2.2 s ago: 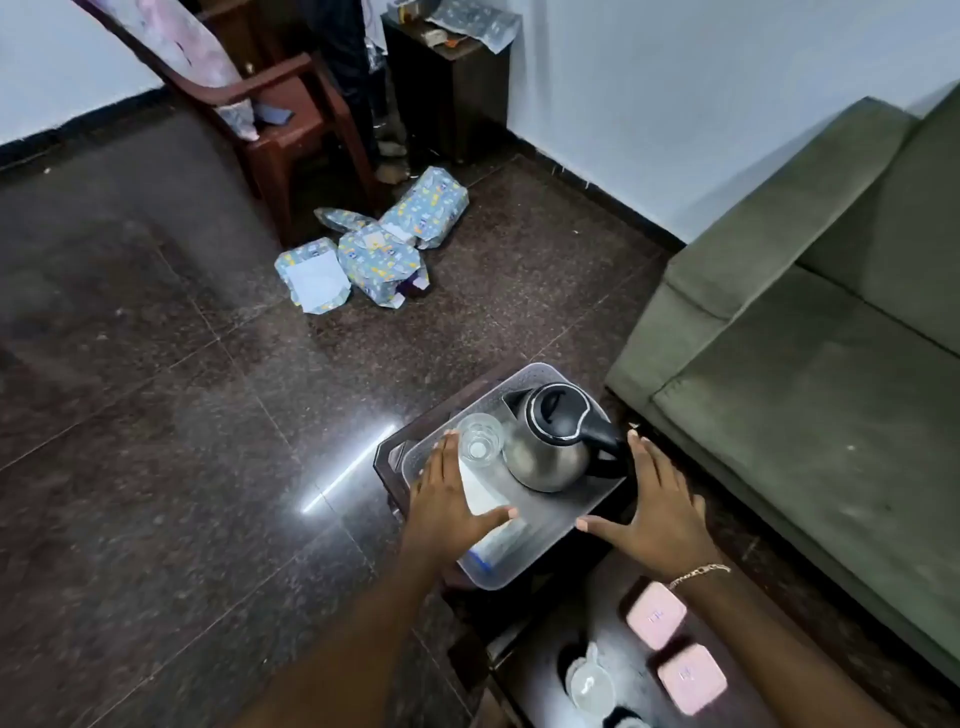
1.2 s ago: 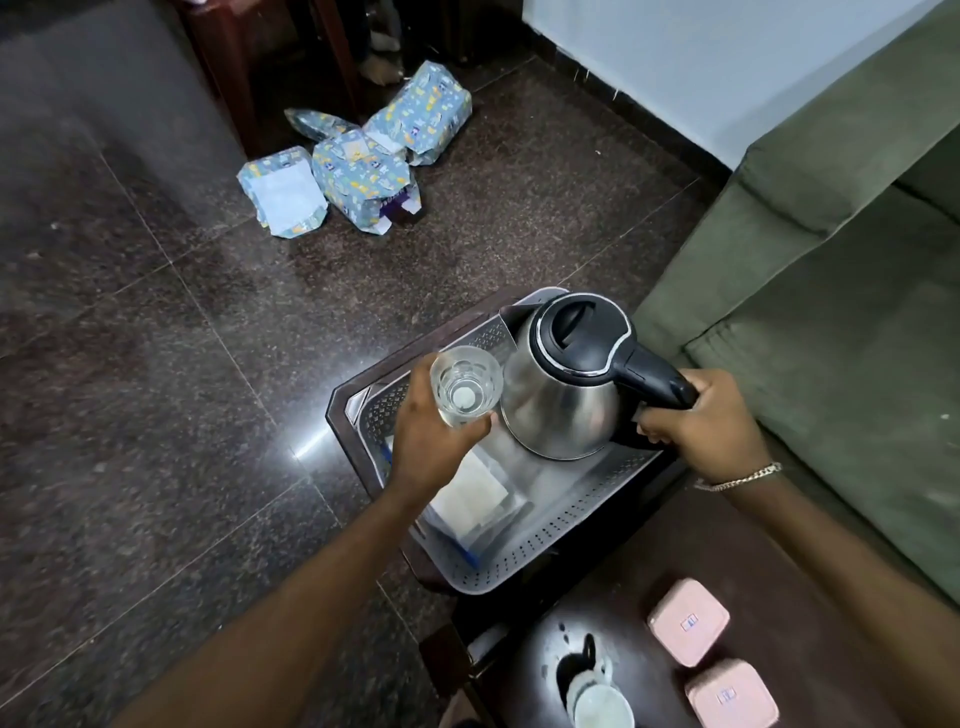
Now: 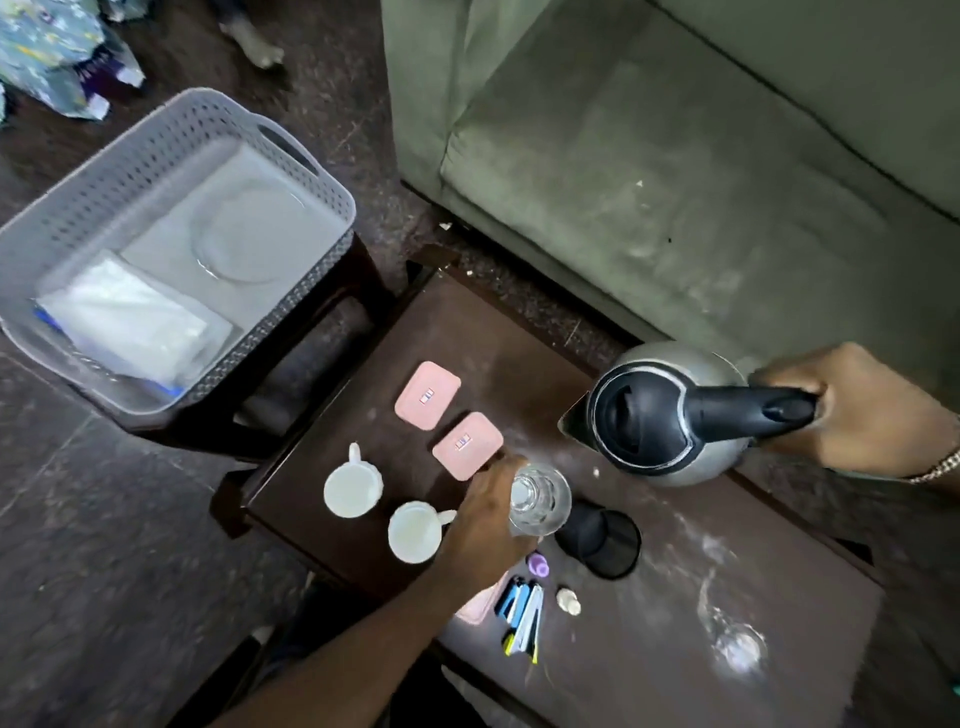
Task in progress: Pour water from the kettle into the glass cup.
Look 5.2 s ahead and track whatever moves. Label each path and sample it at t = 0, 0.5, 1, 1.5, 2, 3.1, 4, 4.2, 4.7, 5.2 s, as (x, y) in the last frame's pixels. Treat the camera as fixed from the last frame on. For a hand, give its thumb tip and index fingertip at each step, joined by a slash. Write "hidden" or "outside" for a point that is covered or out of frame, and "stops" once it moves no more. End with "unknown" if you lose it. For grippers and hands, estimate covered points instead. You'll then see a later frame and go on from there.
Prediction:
steel kettle with black handle: (667, 416) (661, 480) (656, 491) (657, 495) (656, 493) (657, 499) (671, 478) (674, 475) (601, 444) (376, 219)
left hand: (532, 535)/(526, 466) (527, 533)/(523, 469) (528, 530)/(521, 468) (527, 534)/(521, 466) (523, 534)/(520, 469) (525, 534)/(518, 467) (536, 545)/(506, 452) (549, 546)/(515, 444) (568, 519)/(515, 384) (362, 333)/(286, 166)
right hand: (770, 444)/(795, 431) (685, 543)/(705, 494) (652, 539)/(676, 498) (650, 543)/(668, 497) (646, 540)/(657, 492) (656, 541)/(673, 501) unknown

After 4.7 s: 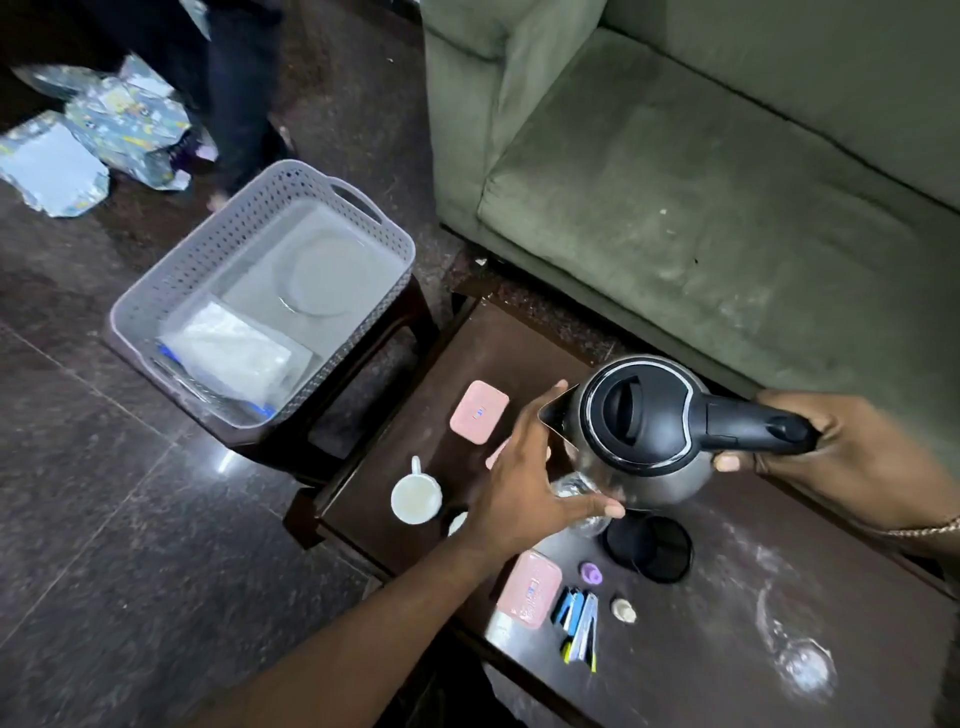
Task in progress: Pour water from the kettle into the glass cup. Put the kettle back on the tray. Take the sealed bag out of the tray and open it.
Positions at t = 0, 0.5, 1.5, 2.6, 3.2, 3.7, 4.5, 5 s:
steel kettle with black handle: (645, 431) (456, 252) (295, 210) (303, 229) stops
clear zip bag with blue seal: (235, 357) (235, 357) (235, 357) (217, 351) (305, 343) (367, 330) (509, 364) (598, 369)
white folded tissue paper: (235, 353) (235, 353) (235, 353) (218, 333) (345, 334) (392, 327) (520, 353) (575, 342)
left hand: (618, 505)/(562, 387) (441, 340)/(381, 215) (291, 268)/(243, 185) (225, 314)/(215, 321) (240, 330)/(256, 336) (347, 307)/(360, 316) (466, 324)/(427, 332) (602, 406)/(592, 422)
right hand: (720, 452)/(760, 427) (532, 286)/(543, 255) (338, 222)/(350, 210) (204, 372)/(230, 324) (330, 332)/(329, 322) (447, 340)/(486, 316) (584, 367)/(583, 365) (588, 426)/(558, 424)

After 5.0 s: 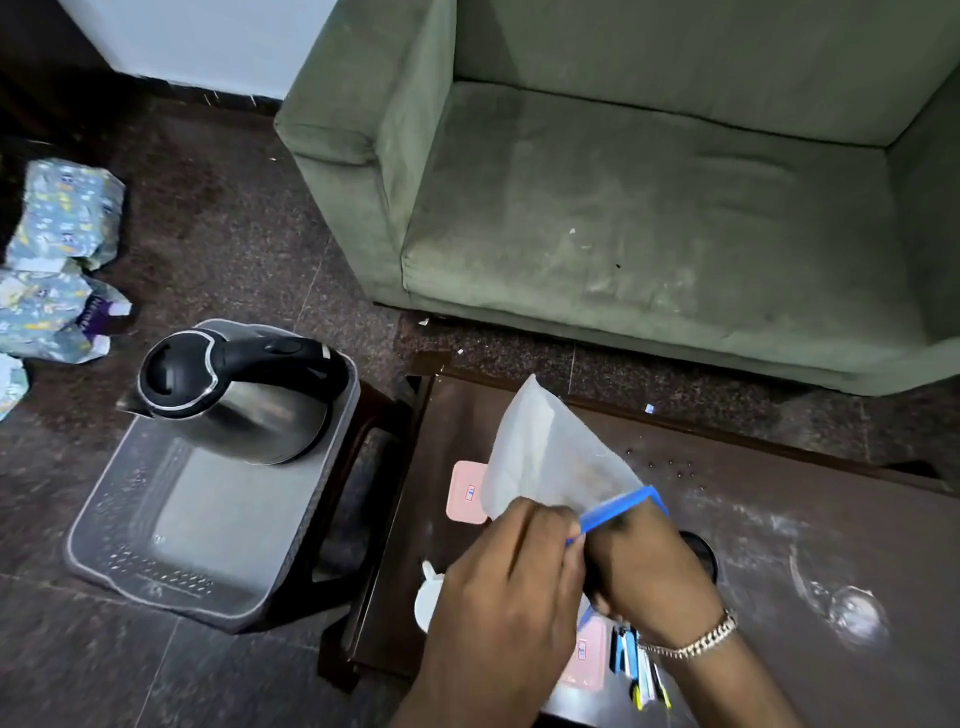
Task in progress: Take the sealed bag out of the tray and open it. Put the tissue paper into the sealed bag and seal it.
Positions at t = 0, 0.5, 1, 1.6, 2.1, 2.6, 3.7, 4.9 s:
clear zip bag with blue seal: (562, 473) (585, 455) (498, 478) (493, 485) (527, 503) (554, 506) (616, 502) (595, 505)
white folded tissue paper: (533, 450) (545, 443) (564, 455) (708, 509) (747, 566) (697, 564) stops
left hand: (577, 529)/(574, 542) (569, 532)/(561, 545) (448, 463)/(438, 466) (441, 473)/(430, 476) (473, 488)/(464, 493) (506, 492)/(491, 491) (582, 498)/(548, 398) (548, 491)/(552, 473)
right hand: (573, 529)/(544, 546) (564, 483)/(553, 495) (560, 491)/(571, 400) (740, 503)/(732, 495) (780, 570)/(793, 571) (722, 550)/(755, 524) (688, 516)/(734, 448) (653, 531)/(655, 494)

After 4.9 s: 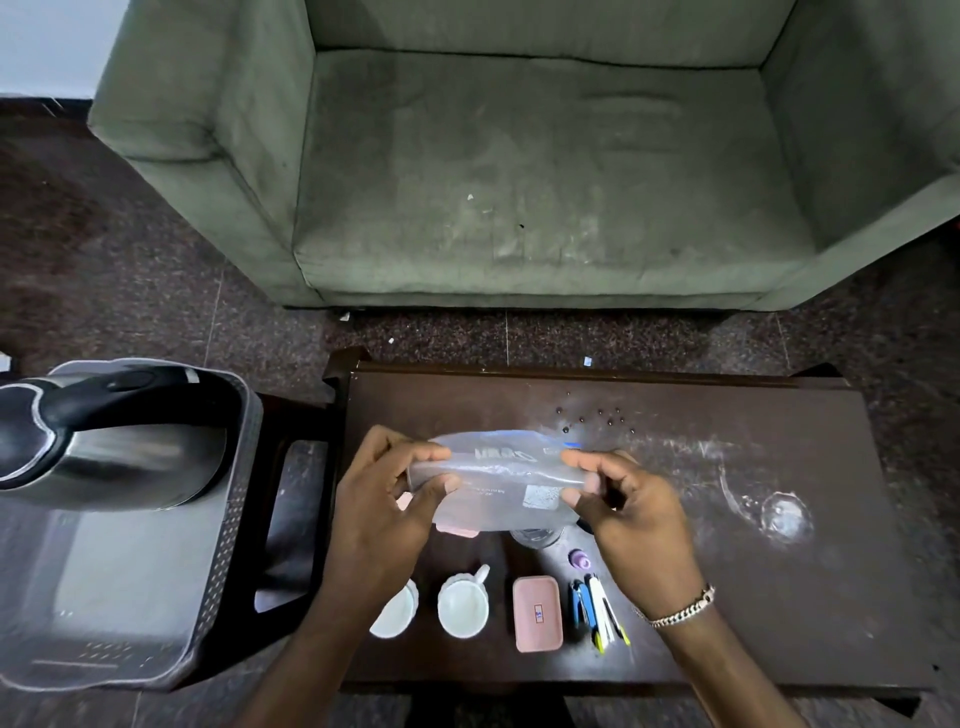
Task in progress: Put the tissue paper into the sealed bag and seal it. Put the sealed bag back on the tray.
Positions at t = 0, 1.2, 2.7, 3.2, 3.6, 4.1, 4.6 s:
clear zip bag with blue seal: (498, 480) (222, 522) (122, 568) (129, 574) (113, 586) stops
small white cup: (463, 605) (463, 605) (463, 605) (463, 605) (463, 605) (479, 591) (478, 591)
left hand: (452, 476)/(451, 457) (124, 503)/(126, 509) (145, 629)/(133, 562) (144, 630)/(112, 550) (179, 638)/(124, 565) (412, 631)/(379, 562) (400, 621)/(383, 573)
right hand: (565, 491)/(558, 455) (324, 453)/(326, 470) (136, 598)/(145, 594) (150, 612)/(161, 596) (194, 582)/(202, 580) (446, 627)/(458, 568) (452, 640)/(454, 570)

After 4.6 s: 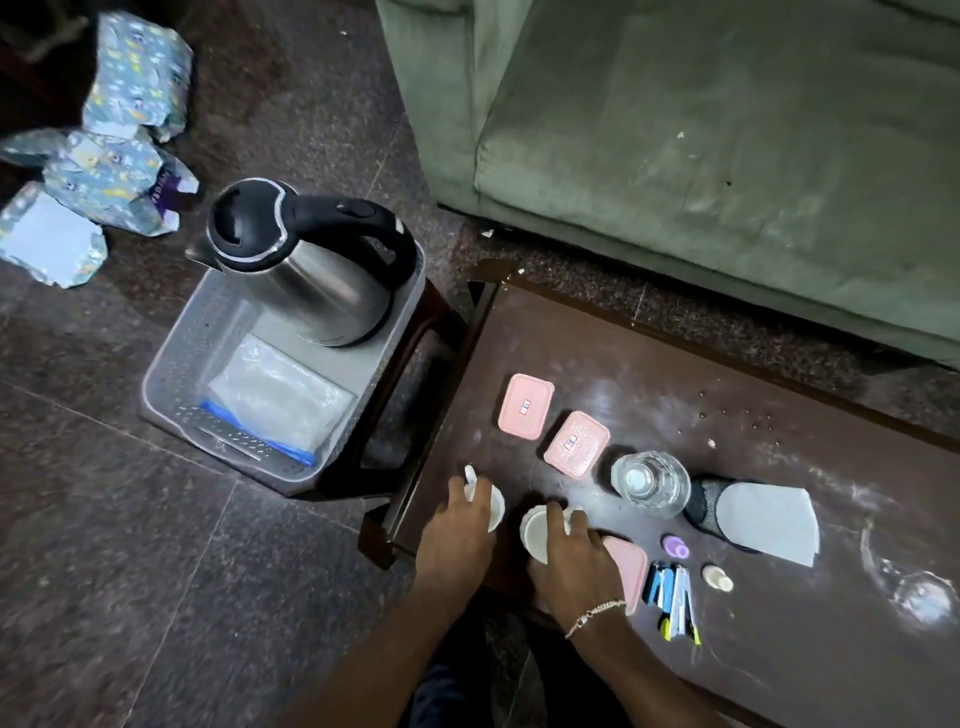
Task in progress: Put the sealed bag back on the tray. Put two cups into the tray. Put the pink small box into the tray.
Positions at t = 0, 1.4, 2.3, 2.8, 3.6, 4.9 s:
small white cup: (485, 504) (248, 312) (238, 312) stops
small white cup: (543, 531) (326, 354) (341, 359) stops
small pink box: (525, 405) (525, 405) (525, 405) (529, 407) (418, 413) (287, 417)
small pink box: (576, 444) (576, 444) (576, 444) (564, 448) (508, 426) (324, 437)
left hand: (487, 524)/(483, 477) (255, 351)/(238, 298) (324, 367)/(300, 336) (509, 453)/(523, 364) (410, 452)/(419, 362) (241, 432)/(276, 372)
right hand: (533, 561)/(550, 502) (330, 390)/(361, 333) (406, 371)/(431, 331) (557, 462)/(584, 403) (516, 425)/(506, 385) (338, 443)/(322, 419)

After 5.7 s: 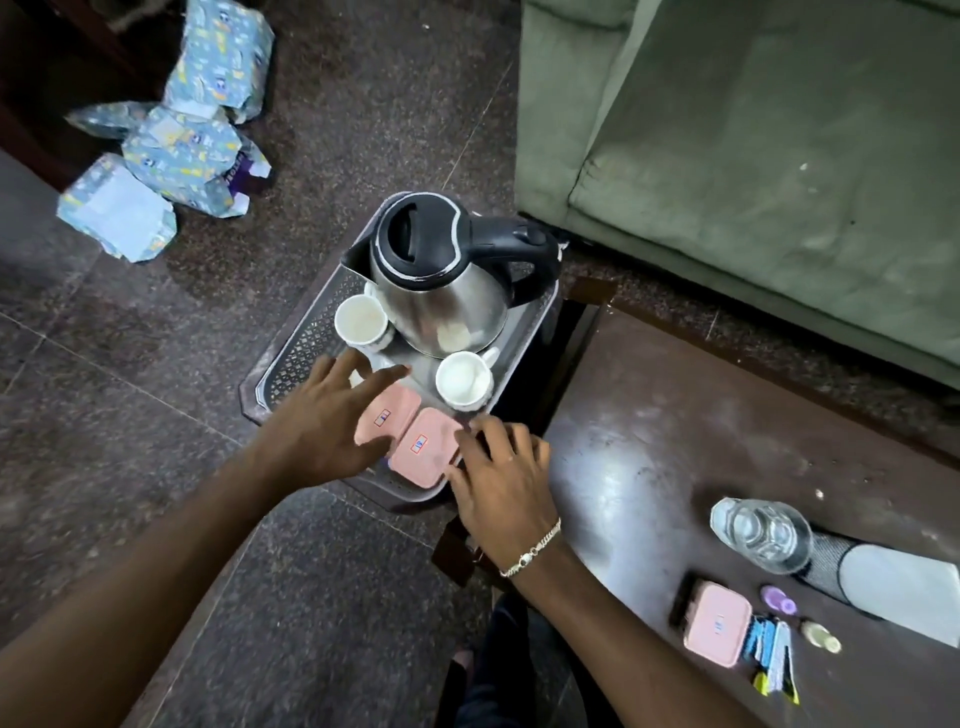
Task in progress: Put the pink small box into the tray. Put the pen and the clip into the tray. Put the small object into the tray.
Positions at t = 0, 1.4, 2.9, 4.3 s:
small pink box: (386, 416) (346, 396) stops
small pink box: (426, 446) (391, 422) stops
small pink box: (717, 623) (716, 628) hidden (486, 465)
bunch of white pens with yellow tips: (780, 662) (809, 665) hidden (481, 457)
left hand: (392, 444)/(402, 366) (693, 648)/(731, 581) (315, 427)/(365, 357) (760, 617)/(757, 556)
right hand: (453, 468)/(464, 438) (795, 695)/(792, 668) (400, 445)/(424, 406) (798, 656)/(824, 649)

